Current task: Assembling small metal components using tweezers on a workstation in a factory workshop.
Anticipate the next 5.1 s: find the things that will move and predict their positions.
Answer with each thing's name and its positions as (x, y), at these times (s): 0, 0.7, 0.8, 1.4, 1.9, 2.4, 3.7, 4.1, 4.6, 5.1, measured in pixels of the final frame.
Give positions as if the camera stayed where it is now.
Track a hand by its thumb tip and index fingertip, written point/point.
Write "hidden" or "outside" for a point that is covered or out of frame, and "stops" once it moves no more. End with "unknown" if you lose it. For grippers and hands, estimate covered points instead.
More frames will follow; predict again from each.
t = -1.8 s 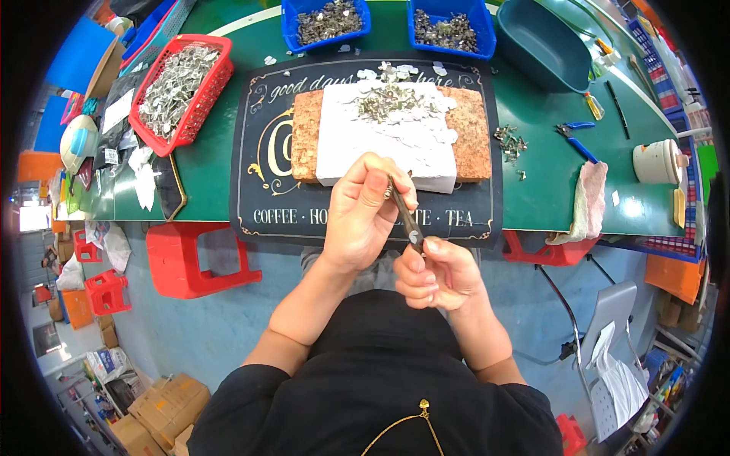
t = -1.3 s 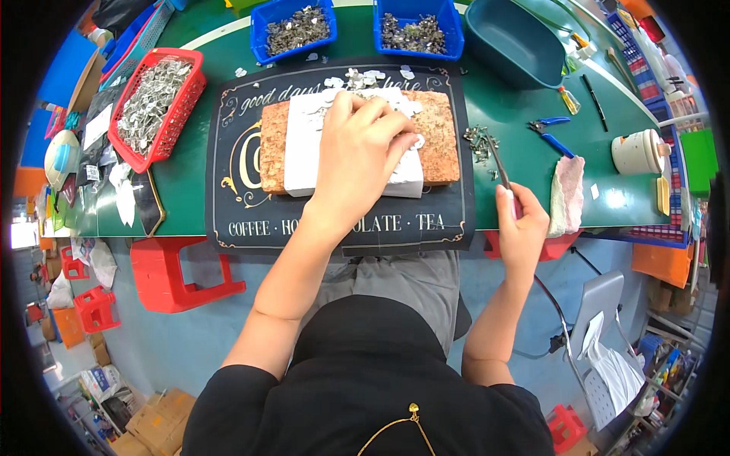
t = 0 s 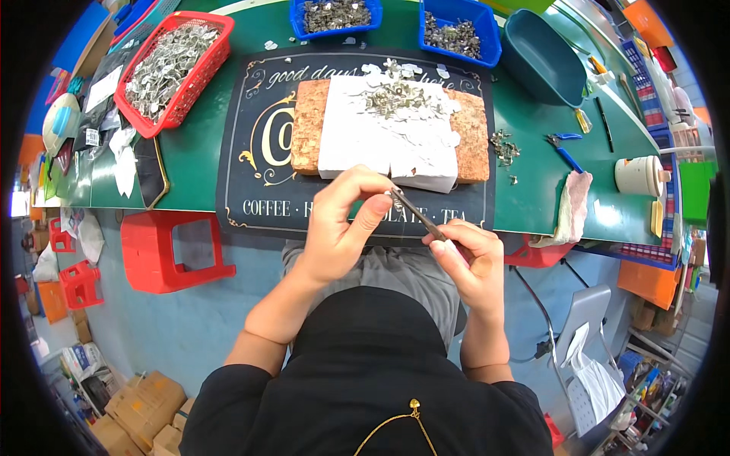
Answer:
pink-handled needle-nose pliers: (435, 231) (420, 237) (412, 246) (535, 191) (524, 189) (503, 194) (436, 223) (431, 221) (414, 240) (525, 195)
small metal clip: (390, 195) (392, 213) (389, 216) hidden hidden hidden hidden hidden hidden hidden
small metal clip: hidden hidden hidden hidden hidden hidden (393, 192) (395, 186) (390, 209) hidden
left hand: (390, 199)/(387, 192) (378, 197)/(406, 206) (375, 202)/(402, 214) (388, 108)/(402, 92) (352, 128)/(351, 116) (338, 128)/(344, 115) (385, 187)/(396, 167) (393, 175)/(391, 189) (383, 189)/(404, 204) (344, 140)/(348, 126)
right hand: (433, 245)/(431, 237) (421, 254)/(412, 255) (425, 259)/(409, 277) (531, 197)/(533, 196) (516, 194)/(521, 190) (495, 205)/(500, 197) (436, 236)/(439, 225) (429, 234)/(428, 229) (429, 253)/(413, 277) (518, 202)/(516, 203)

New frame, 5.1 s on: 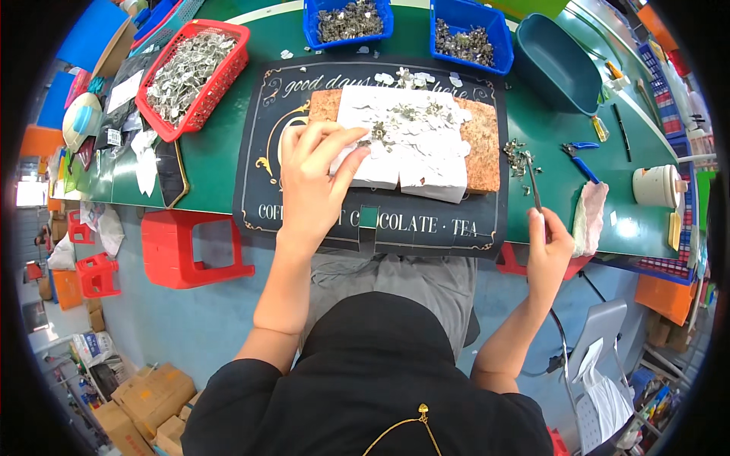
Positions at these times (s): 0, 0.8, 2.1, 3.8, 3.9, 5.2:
pink-handled needle-nose pliers: (538, 205) (455, 212) (419, 214) (416, 252) (434, 249) (435, 219)
small metal clip: (364, 144) (388, 169) (359, 174) (391, 219) (406, 213) hidden
left hand: (355, 148)/(358, 135) (381, 166)/(382, 160) (336, 168)/(342, 172) (378, 207)/(385, 195) (372, 194)/(377, 182) (374, 178)/(370, 162)
right hand: (531, 213)/(529, 214) (441, 230)/(446, 211) (418, 230)/(417, 219) (423, 272)/(411, 292) (441, 260)/(433, 272) (428, 232)/(432, 221)

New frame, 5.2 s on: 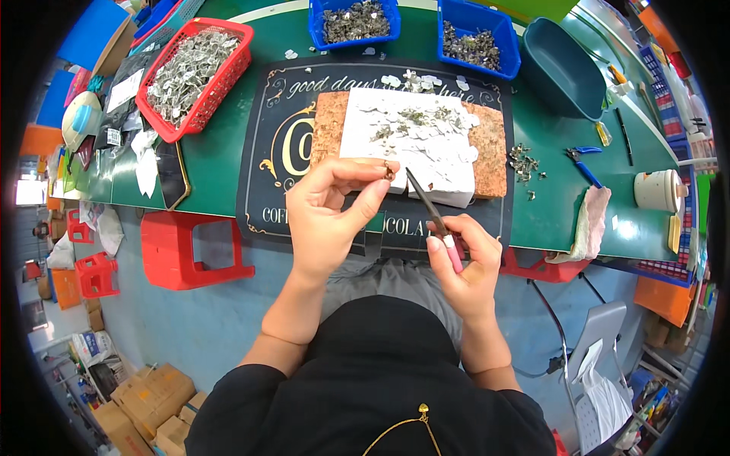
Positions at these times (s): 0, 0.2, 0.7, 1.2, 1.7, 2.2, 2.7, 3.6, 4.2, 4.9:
pink-handled needle-nose pliers: (440, 225) (433, 224) (436, 224) (424, 227) (418, 229) (408, 241) (537, 202) (448, 224) (430, 235) (425, 235)
small metal clip: (389, 172) (390, 173) (401, 182) (397, 197) (395, 195) (389, 197) hidden hidden hidden hidden
small metal clip: hidden hidden hidden hidden hidden hidden hidden (370, 172) (373, 192) (387, 201)
left hand: (381, 184)/(377, 168) (385, 190)/(380, 176) (396, 198)/(388, 181) (384, 180)/(410, 187) (375, 178)/(402, 189) (373, 183)/(396, 194) (376, 140)/(373, 130) (354, 161)/(360, 164) (394, 213)/(352, 191) (377, 189)/(379, 201)
right hand: (433, 238)/(437, 226) (430, 235)/(434, 224) (429, 233)/(434, 225) (422, 243)/(416, 248) (416, 243)/(405, 249) (421, 243)/(413, 279) (532, 205)/(534, 211) (442, 239)/(447, 230) (419, 251)/(429, 237) (421, 247)/(421, 247)

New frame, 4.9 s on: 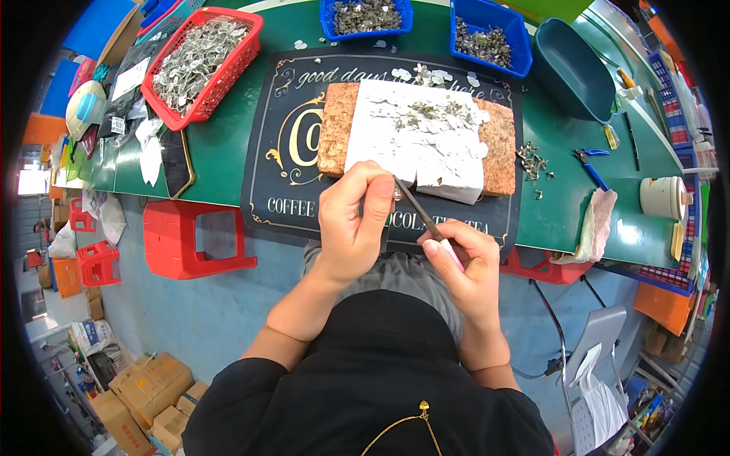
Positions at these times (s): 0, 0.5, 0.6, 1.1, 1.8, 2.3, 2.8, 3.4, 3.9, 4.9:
pink-handled needle-nose pliers: (433, 230) (423, 231) (414, 238) (537, 205) (509, 214) (442, 212) (432, 220) (527, 211) (453, 221) (444, 229)
small metal clip: hidden hidden hidden hidden hidden (403, 164) (404, 182) hidden hidden hidden
left hand: (388, 182)/(389, 193) (383, 171)/(407, 191) (378, 171)/(402, 192) (383, 145)/(381, 138) (388, 144)/(389, 134) (407, 179)/(390, 168) (393, 161)/(419, 180) (388, 160)/(385, 147) (414, 186)/(405, 175) (392, 184)/(403, 174)
right hand: (429, 242)/(428, 242) (421, 248)/(412, 261) (425, 247)/(415, 274) (530, 212)/(532, 215) (494, 220)/(506, 214) (436, 222)/(441, 214) (427, 235)/(420, 243) (516, 219)/(515, 222) (453, 234)/(457, 226) (435, 242)/(441, 236)

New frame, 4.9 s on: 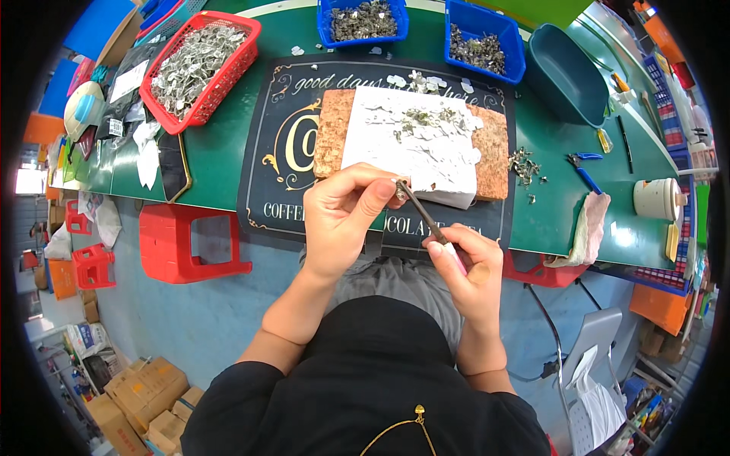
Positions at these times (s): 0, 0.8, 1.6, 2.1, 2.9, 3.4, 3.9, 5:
pink-handled needle-nose pliers: (438, 234) (411, 255) (538, 212) (460, 227) (430, 232) (421, 253) (537, 207) (453, 224)
small metal clip: (403, 188) (385, 218) hidden hidden hidden hidden hidden hidden
small metal clip: hidden hidden hidden (385, 160) (399, 193) (406, 205) hidden hidden
left hand: (387, 189)/(397, 180) (365, 216)/(392, 209) (367, 129)/(360, 121) (385, 172)/(382, 163) (386, 176)/(416, 189) (394, 186)/(414, 200) (384, 141)/(388, 131) (389, 180)/(400, 184)
right hand: (429, 247)/(434, 240) (418, 268)/(407, 288) (526, 220)/(532, 219) (452, 241)/(455, 229) (425, 245)/(422, 244) (436, 261)/(422, 289) (527, 213)/(534, 211) (447, 233)/(456, 221)

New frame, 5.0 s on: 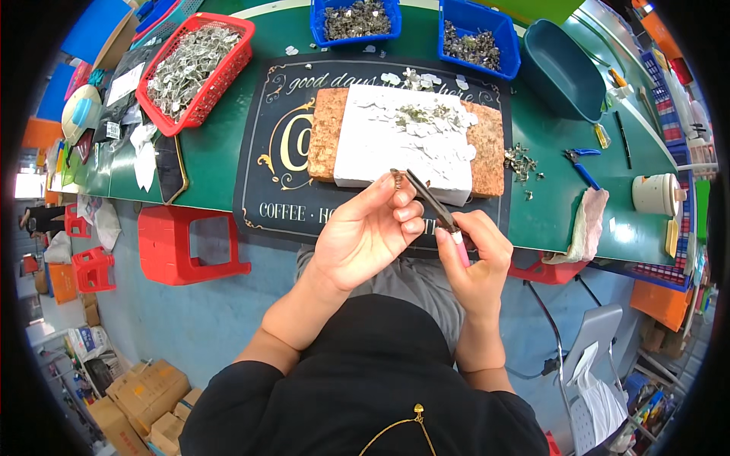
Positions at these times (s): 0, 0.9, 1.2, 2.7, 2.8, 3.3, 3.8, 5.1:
pink-handled needle-nose pliers: (448, 221) (439, 227) (439, 227) (486, 213) (465, 213) (431, 213) (431, 216) (527, 197)
small metal clip: hidden hidden hidden hidden hidden (374, 154) (388, 175) hidden
left hand: (382, 177)/(394, 182) (389, 179)/(395, 190) (389, 179)/(395, 190) (382, 137)/(376, 127) (372, 137)/(367, 123) (374, 168)/(369, 135) (379, 172)/(379, 163) (366, 140)/(364, 123)
right hand: (443, 230)/(452, 218) (433, 239)/(434, 234) (433, 237)/(433, 233) (476, 223)/(485, 215) (459, 226)/(467, 216) (424, 226)/(429, 214) (427, 227)/(430, 220) (525, 202)/(525, 204)

